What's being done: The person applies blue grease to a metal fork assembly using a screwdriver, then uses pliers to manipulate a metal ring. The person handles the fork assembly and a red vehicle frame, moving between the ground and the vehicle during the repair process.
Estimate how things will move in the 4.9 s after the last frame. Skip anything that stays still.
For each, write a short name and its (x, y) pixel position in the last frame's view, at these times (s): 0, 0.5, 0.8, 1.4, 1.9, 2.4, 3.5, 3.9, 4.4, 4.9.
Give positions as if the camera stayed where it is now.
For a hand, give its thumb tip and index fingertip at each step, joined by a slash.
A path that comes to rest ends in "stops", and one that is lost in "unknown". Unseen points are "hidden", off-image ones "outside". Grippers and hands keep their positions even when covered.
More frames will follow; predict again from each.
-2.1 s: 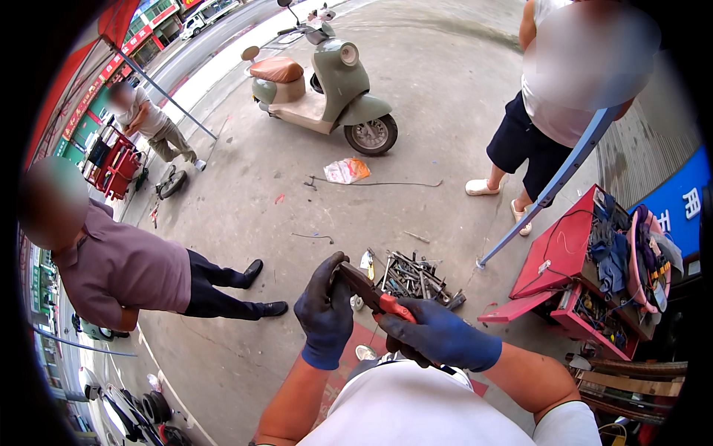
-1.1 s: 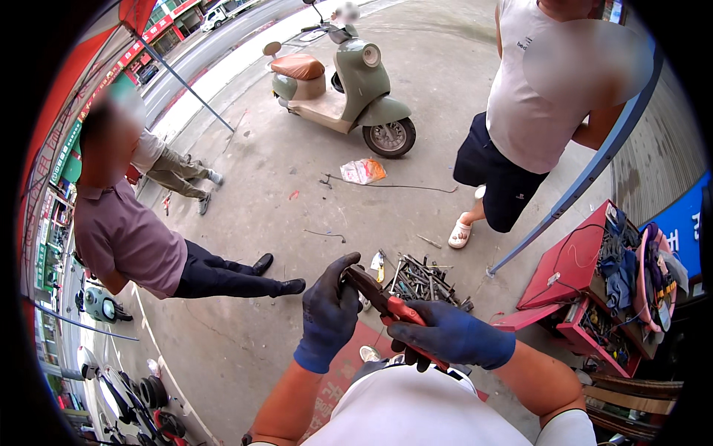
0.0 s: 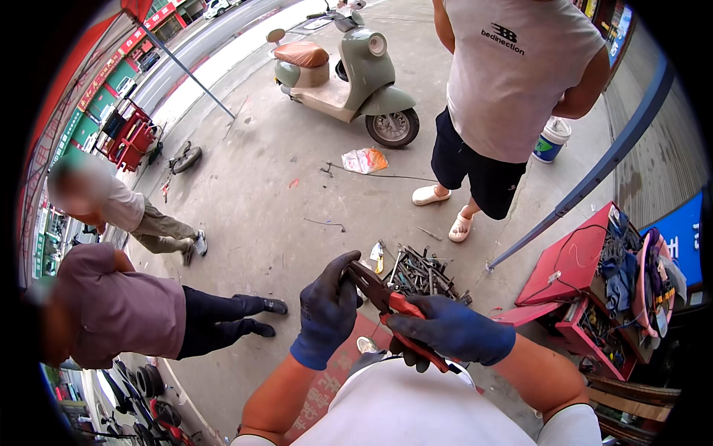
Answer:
red-handled pliers: (393, 304) (385, 306) (389, 313) (395, 316) (387, 318) (382, 307) (390, 312) (384, 309) (392, 299) (392, 300)
metal ring: (346, 274) (340, 275) (339, 278) (337, 284) (334, 284) (333, 279) (335, 286) (333, 283) (326, 271) (334, 274)
left hand: (346, 280)/(355, 256) (340, 277)/(347, 252) (340, 283)/(351, 260) (348, 286)/(348, 263) (340, 287)/(344, 264) (332, 277)/(336, 256) (333, 282)/(344, 265) (331, 284)/(339, 263) (337, 275)/(344, 259) (341, 277)/(347, 253)
right hand: (390, 322)/(393, 330) (380, 322)/(387, 339) (386, 330)/(395, 343) (394, 342)/(391, 344) (391, 340)/(389, 346) (388, 325)/(385, 333) (387, 332)/(395, 340) (381, 326)/(389, 336) (408, 329)/(394, 314) (409, 334)/(392, 314)

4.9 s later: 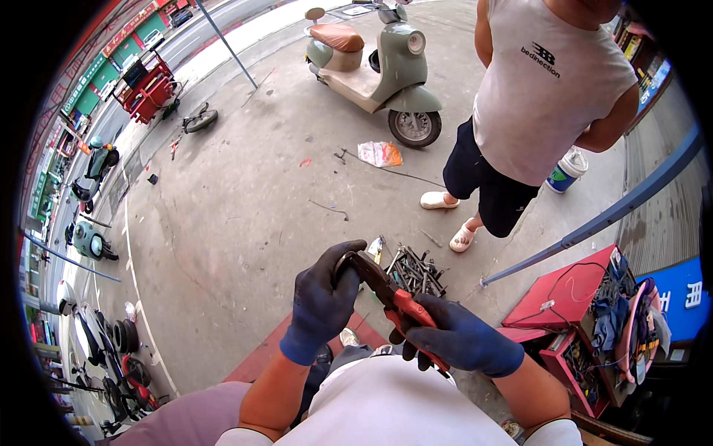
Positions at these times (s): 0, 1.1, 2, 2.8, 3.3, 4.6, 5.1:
red-handled pliers: (398, 301) (404, 314) (430, 317) (376, 357) (308, 363) (266, 344) (270, 338)
metal ring: (344, 264) (362, 276) (378, 280) hidden hidden hidden (218, 336)
left hand: (351, 269)/(361, 246) (360, 281)/(373, 256) (384, 289)/(400, 263) (319, 315)/(331, 295) (259, 340)/(246, 317) (218, 345)/(208, 329) (227, 346)/(204, 326)
right hand: (410, 338)/(395, 314) (405, 335)/(404, 329) (443, 340)/(425, 337) (379, 381)/(390, 373) (310, 390)/(316, 378) (276, 365)/(285, 355) (279, 360)/(289, 350)

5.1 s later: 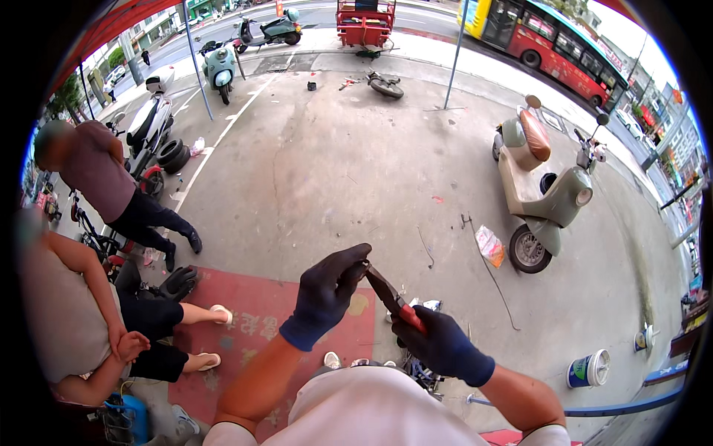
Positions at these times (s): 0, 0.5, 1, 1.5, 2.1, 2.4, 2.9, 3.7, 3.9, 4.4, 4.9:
red-handled pliers: (401, 308) (397, 331) (389, 344) (385, 346) (389, 338) (394, 336) (437, 318) (372, 225) (342, 210) (283, 183) (269, 171)
metal ring: (363, 266) (359, 307) (351, 329) (342, 336) (355, 314) (359, 310) (399, 308) (331, 224) (288, 200) (247, 175) (241, 167)
left hand: (356, 280)/(365, 249) (344, 280)/(364, 294) (349, 292)/(357, 314) (351, 295)/(344, 315) (343, 277)/(353, 312) (348, 278)/(357, 309) (394, 323)/(394, 288) (315, 229)/(319, 225) (275, 201)/(281, 199) (234, 178)/(243, 176) (229, 162)/(242, 169)
right hand: (395, 329)/(402, 328) (402, 344)/(407, 329) (392, 363)/(399, 341) (395, 354)/(398, 340) (392, 347)/(389, 325) (402, 344)/(399, 328) (422, 337)/(413, 318) (353, 242)/(347, 234) (331, 227)/(329, 215) (288, 191)/(279, 179) (276, 170)/(269, 168)

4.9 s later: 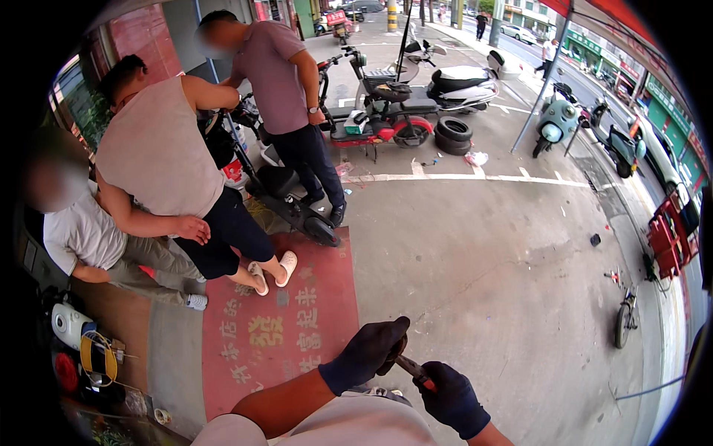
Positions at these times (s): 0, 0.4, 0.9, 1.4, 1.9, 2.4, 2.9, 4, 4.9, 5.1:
red-handled pliers: (418, 374) (436, 323) (434, 273) (427, 266) (412, 270) hidden hidden (415, 238) (411, 258) (405, 257)
metal ring: (398, 348) (416, 294) (414, 243) (406, 252) hidden hidden hidden (376, 224) (374, 237) (371, 240)
left hand: (404, 320)/(395, 352) (415, 267)/(416, 300) (414, 223)/(413, 251) (391, 234)/(403, 254) (384, 246)/(399, 264) (382, 242)/(399, 260) (379, 234)/(393, 254) (361, 209)/(379, 215) (371, 211)/(372, 241) (362, 213)/(372, 243)
right hand: (421, 384)/(422, 373) (444, 335)/(444, 313) (436, 284)/(436, 269) (436, 272)/(430, 262) (430, 269)/(427, 264) (431, 259)/(421, 250) (429, 260)/(426, 258) (426, 252)/(412, 242) (413, 268)/(410, 258) (409, 270)/(397, 255)

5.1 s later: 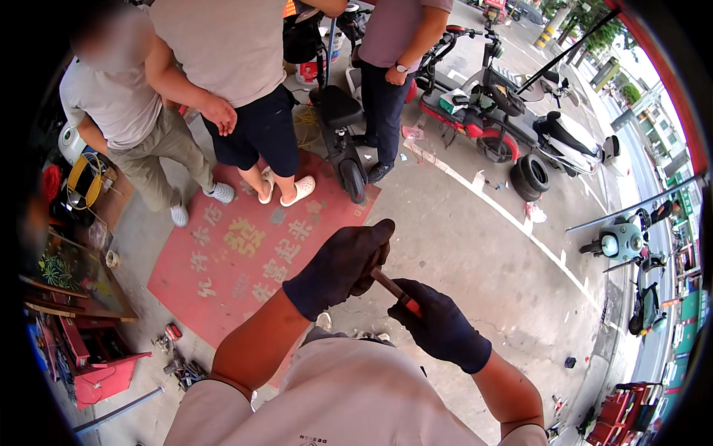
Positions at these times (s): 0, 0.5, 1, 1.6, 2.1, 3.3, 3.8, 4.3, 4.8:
red-handled pliers: (401, 295) (378, 286) (387, 298) (496, 306) (557, 313) (633, 330) (633, 338) (644, 334) (633, 385)
metal ring: (377, 261) (352, 248) (438, 265) (515, 279) (576, 290) (631, 319) (633, 330) (639, 354) (642, 372)
left hand: (388, 223)/(375, 263) (356, 219)/(353, 248) (391, 240)/(380, 266) (526, 253)/(517, 275) (587, 274)/(577, 292) (629, 318)/(630, 316) (634, 329)/(632, 331) (643, 332)/(645, 332) (645, 370)/(639, 376)
right hand: (394, 312)/(395, 287) (371, 305)/(373, 278) (385, 313)/(391, 303) (492, 319)/(504, 298) (554, 322)/(563, 312) (633, 324)/(631, 322) (635, 330)/(633, 331) (646, 331)/(643, 332) (634, 382)/(632, 382)

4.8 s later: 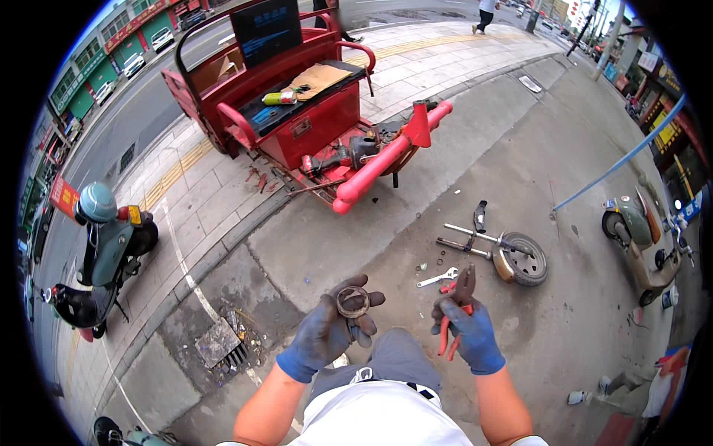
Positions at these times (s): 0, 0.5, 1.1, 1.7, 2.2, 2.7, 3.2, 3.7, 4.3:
red-handled pliers: (460, 303) (495, 244) (491, 202) (485, 206) (484, 200) (481, 169) (480, 183) (471, 167) (394, 154)
metal ring: (352, 302) (382, 150) (413, 109) (417, 113) (418, 118) (420, 120) (417, 122) (380, 150) (389, 168)
left hand: (335, 301)/(362, 280) (367, 137)/(394, 145) (407, 99)/(416, 110) (417, 117)/(418, 108) (425, 125)/(417, 111) (428, 127)/(416, 112) (426, 127)/(419, 116) (379, 148)/(380, 150) (391, 169)/(388, 167)
right hand: (447, 309)/(440, 307) (490, 236)/(486, 241) (484, 196)/(482, 201) (476, 203)/(475, 208) (475, 198)/(475, 204) (471, 171)/(472, 175) (471, 183)/(472, 187) (461, 168)/(462, 170) (402, 168)/(399, 145)

